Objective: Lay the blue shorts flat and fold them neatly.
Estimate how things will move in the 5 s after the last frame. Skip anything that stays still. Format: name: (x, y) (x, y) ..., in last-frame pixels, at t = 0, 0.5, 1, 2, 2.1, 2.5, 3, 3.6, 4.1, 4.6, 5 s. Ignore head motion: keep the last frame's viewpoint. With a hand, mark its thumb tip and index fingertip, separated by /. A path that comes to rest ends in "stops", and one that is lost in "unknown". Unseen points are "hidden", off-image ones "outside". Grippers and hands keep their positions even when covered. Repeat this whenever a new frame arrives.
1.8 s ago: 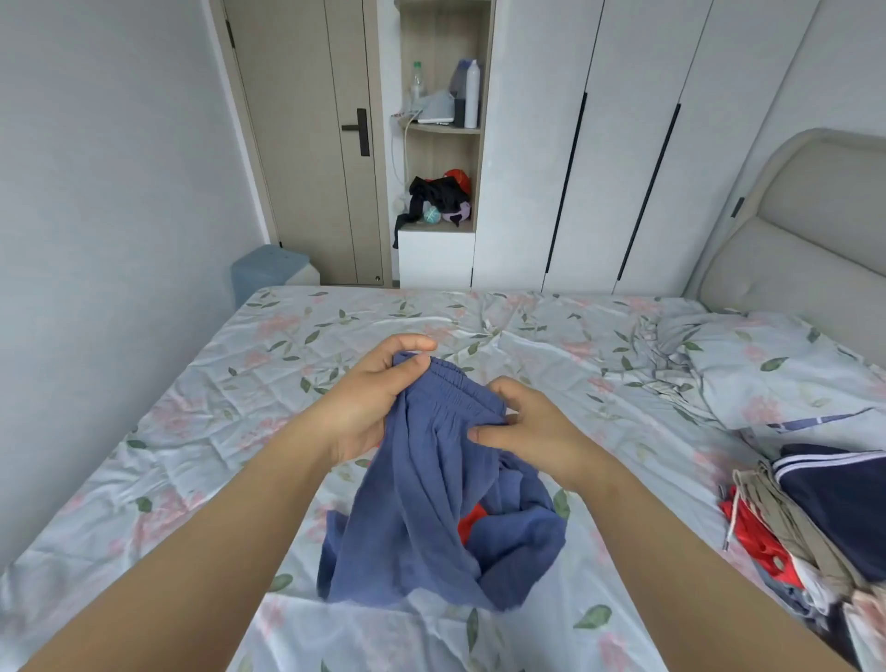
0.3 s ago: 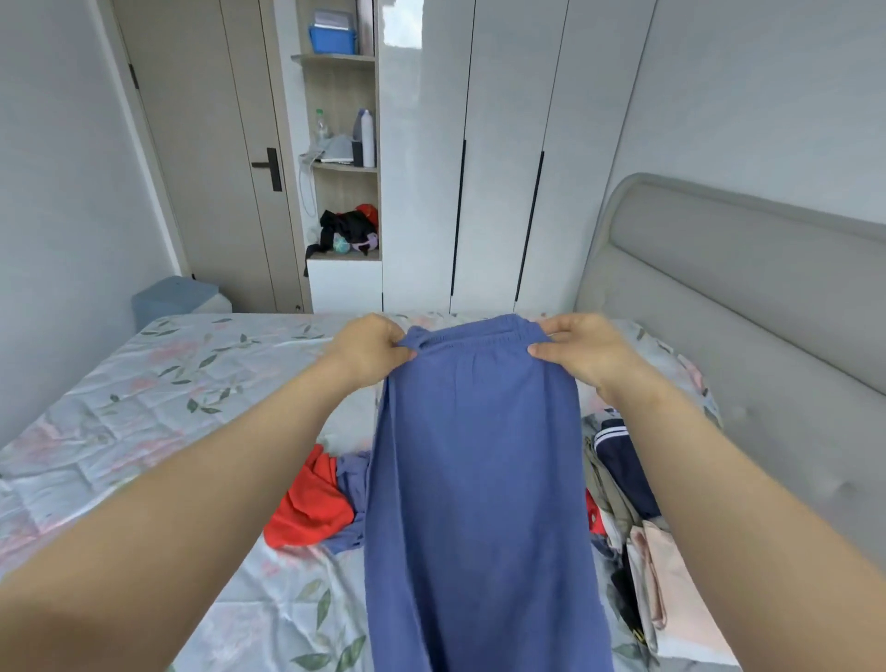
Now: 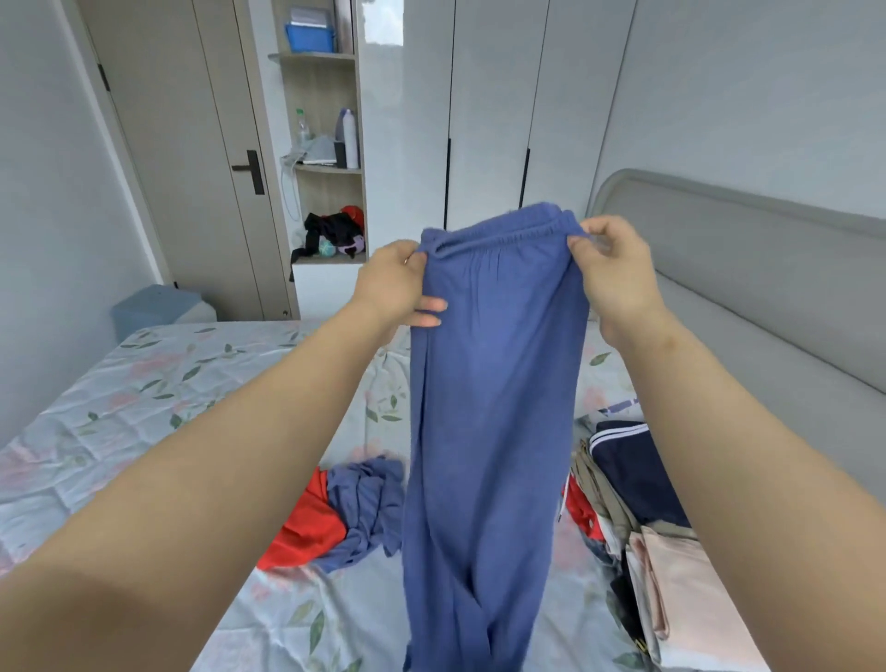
blue elastic-waist shorts: (487, 436) (537, 426) (506, 613) (496, 618) (497, 615) (497, 613) (498, 601) (507, 477) (521, 436) (509, 439) (527, 451)
left hand: (420, 250)/(437, 256) (439, 340)/(443, 354) (440, 557)/(448, 564) (440, 656)/(431, 646) (439, 657)/(432, 654) (422, 649)/(422, 656) (426, 615)/(427, 619) (422, 435)/(416, 422) (427, 381)/(432, 359) (434, 377)/(428, 339) (419, 404)/(429, 397)
right hand: (571, 236)/(571, 237) (600, 337)/(597, 322) (548, 608)/(536, 592) outside/(564, 665) (545, 670)/(558, 668) outside outside (567, 463)/(566, 425) (581, 375)/(575, 346) (575, 377)/(573, 352) (567, 378)/(555, 377)

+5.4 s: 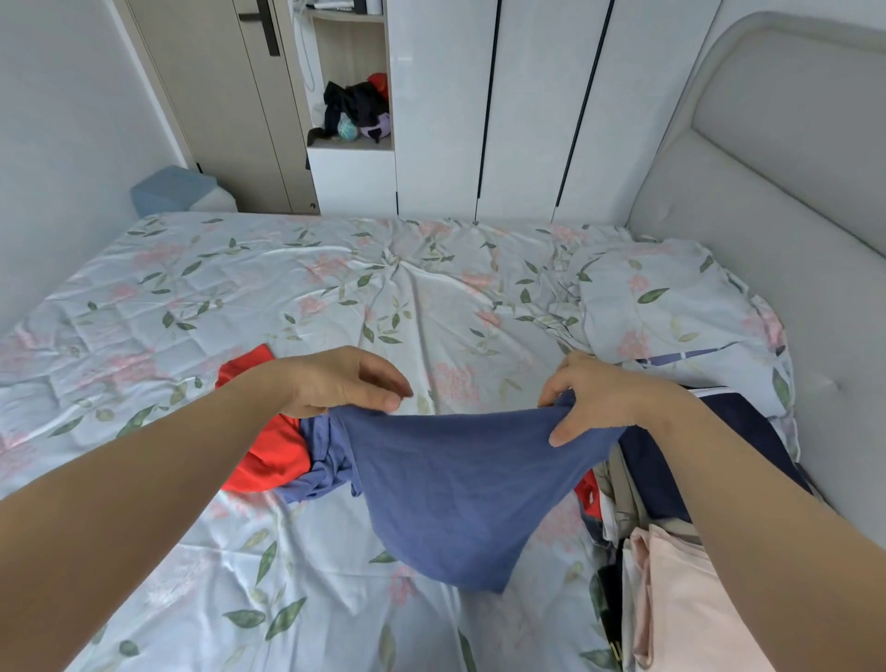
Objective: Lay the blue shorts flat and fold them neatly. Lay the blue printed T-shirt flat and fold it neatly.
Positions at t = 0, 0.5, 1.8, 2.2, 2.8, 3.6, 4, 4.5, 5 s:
blue elastic-waist shorts: (464, 482) (476, 359) (426, 547) (443, 552) (432, 544) (821, 606) (624, 517) stops
left hand: (398, 408)/(411, 395) (376, 302)/(381, 298) (375, 505)/(371, 481) (394, 572)/(358, 553) (411, 538)/(409, 527) (677, 582)/(646, 546) (594, 545)/(584, 518) (380, 491)/(380, 471) (323, 484)/(322, 463)
right hand: (553, 439)/(549, 427) (598, 297)/(587, 295) (511, 552)/(530, 531) (475, 602)/(502, 615) (481, 585)/(489, 579) (814, 624)/(853, 611) (679, 570)/(693, 549) (441, 496)/(451, 475) (351, 495)/(363, 480)

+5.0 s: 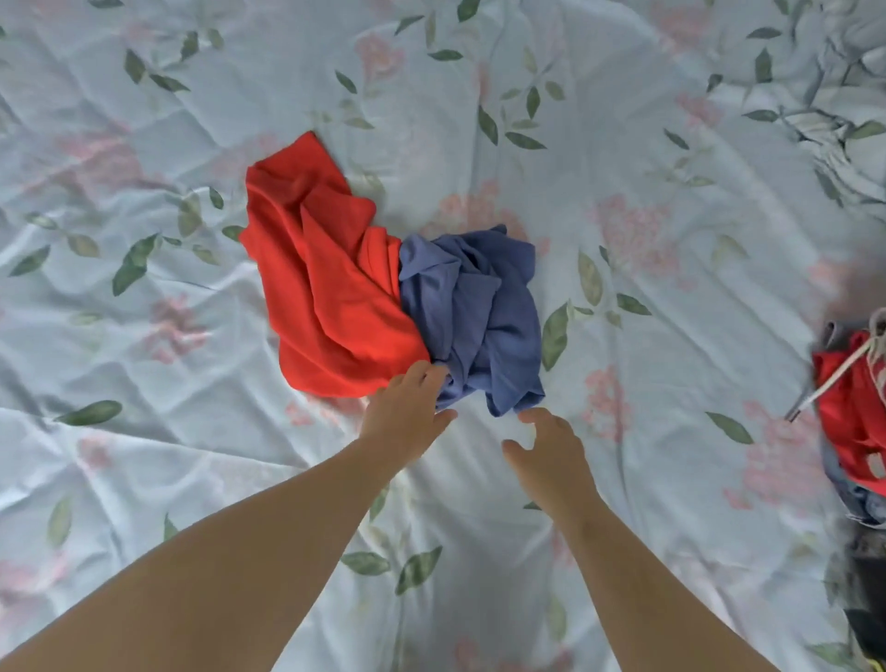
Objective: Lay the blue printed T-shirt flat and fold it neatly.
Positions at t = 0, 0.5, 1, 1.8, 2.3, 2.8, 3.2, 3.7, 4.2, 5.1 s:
blue printed T-shirt: (473, 316) (470, 320) (482, 521) (568, 492) (721, 487) (564, 418) (556, 474) (503, 515) (503, 515) (559, 647)
left hand: (453, 403)/(444, 366) (415, 372)/(413, 383) (486, 328)/(515, 358) unknown
right hand: (511, 439)/(517, 407) (501, 470)/(508, 434) (587, 435)/(622, 499) outside unknown

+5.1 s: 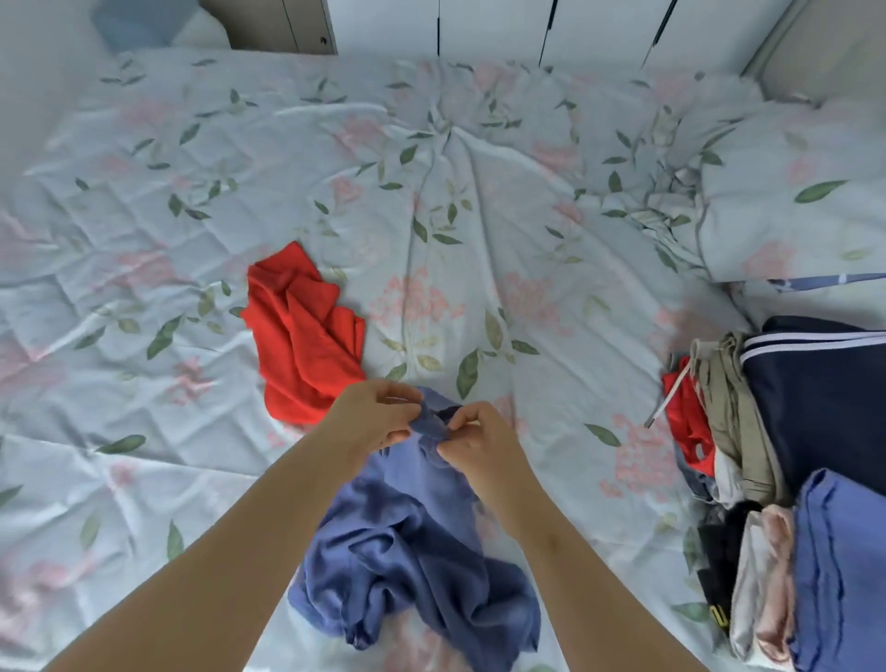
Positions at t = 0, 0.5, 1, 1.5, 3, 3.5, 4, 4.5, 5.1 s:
blue printed T-shirt: (415, 533) (331, 535) (348, 438) (319, 394) (360, 429) (400, 481) (393, 486) (395, 468) (418, 430)
left hand: (414, 411)/(424, 402) (311, 314)/(325, 279) (154, 194)/(176, 202) (30, 93)/(51, 89) (204, 112)/(179, 160) (393, 304)/(402, 305) (394, 344)/(420, 318) (351, 306)/(336, 292) (372, 298)/(353, 309)
right hand: (440, 441)/(449, 435) (355, 384)/(328, 394) (513, 327)/(509, 327) (645, 165)/(628, 178) (627, 176)/(648, 217) (464, 286)/(454, 307) (423, 344)/(405, 320) (419, 273)/(438, 278) (422, 163)/(457, 199)

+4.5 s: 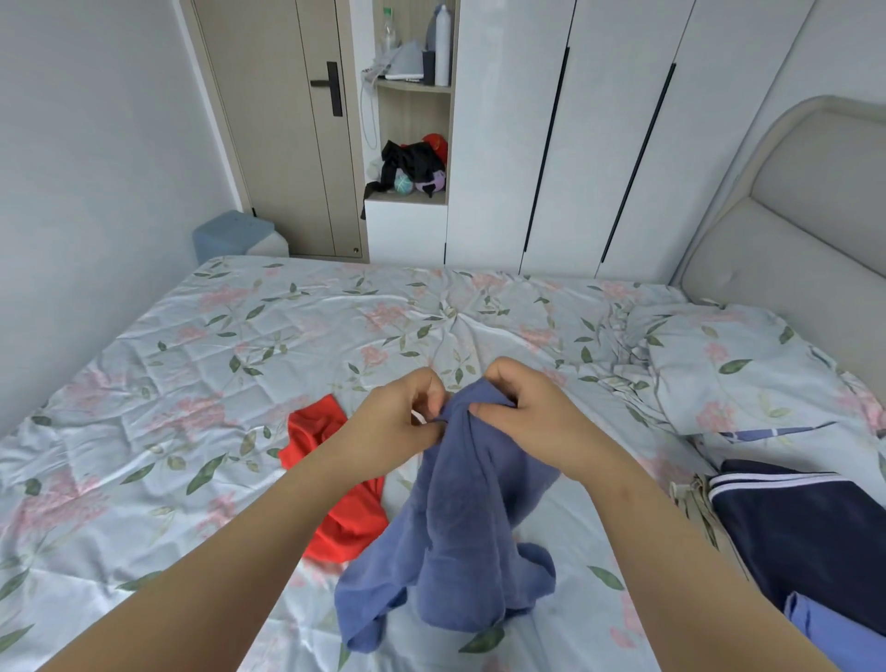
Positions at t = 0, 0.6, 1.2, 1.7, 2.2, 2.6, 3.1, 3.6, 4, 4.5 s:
blue printed T-shirt: (460, 520) (476, 490) (485, 473) (483, 449) (498, 392) (535, 297) (493, 541) (496, 602) (504, 577) (506, 551)
left hand: (429, 423)/(432, 410) (443, 418)/(433, 424) (429, 465)/(391, 464) (421, 426)/(421, 374) (381, 314)/(403, 315) (401, 229)/(417, 217) (363, 547)/(377, 540) outside (474, 638)/(485, 587) (471, 634)/(469, 621)
right hand: (473, 403)/(486, 404) (480, 351)/(496, 367) (543, 317)/(561, 343) (594, 321)/(597, 339) (581, 303)/(583, 308) (640, 237)/(639, 234) (540, 654)/(514, 616) outside outside (523, 590)/(519, 558)

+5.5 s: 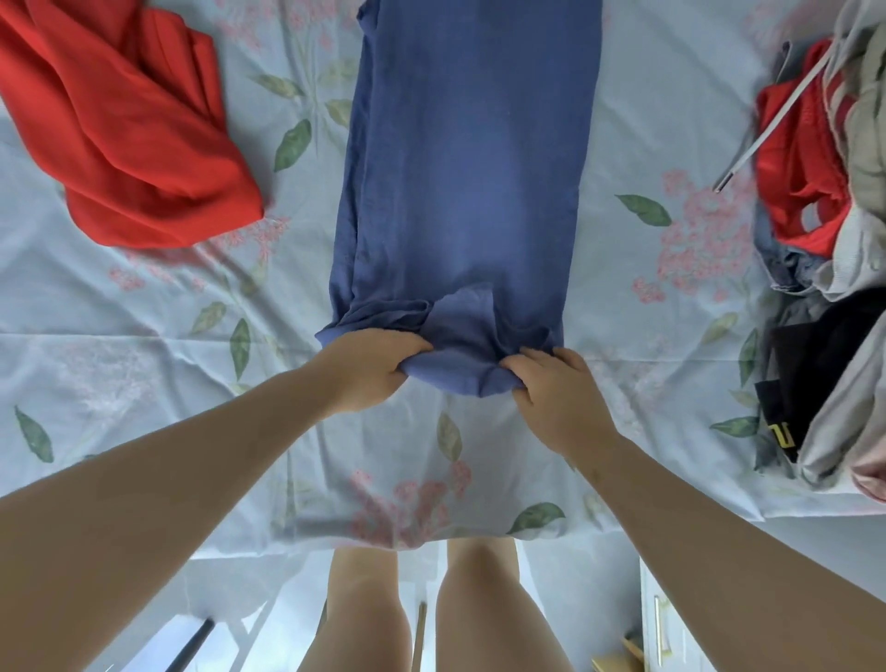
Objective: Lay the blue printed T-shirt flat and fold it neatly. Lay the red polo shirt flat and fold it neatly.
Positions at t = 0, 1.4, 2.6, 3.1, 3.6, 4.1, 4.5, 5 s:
blue printed T-shirt: (460, 201) (480, 141) (490, 262) hidden outside outside outside hidden
left hand: (408, 354)/(437, 345) (385, 257)/(404, 247) (395, 238)/(378, 262) (880, 229)/(854, 208) outside outside (530, 322)/(538, 244) (206, 263)/(189, 195)
right hand: (518, 373)/(507, 377) (524, 281)/(509, 264) (563, 273)/(561, 279) outside outside outside (734, 314)/(727, 236) (313, 287)/(324, 251)

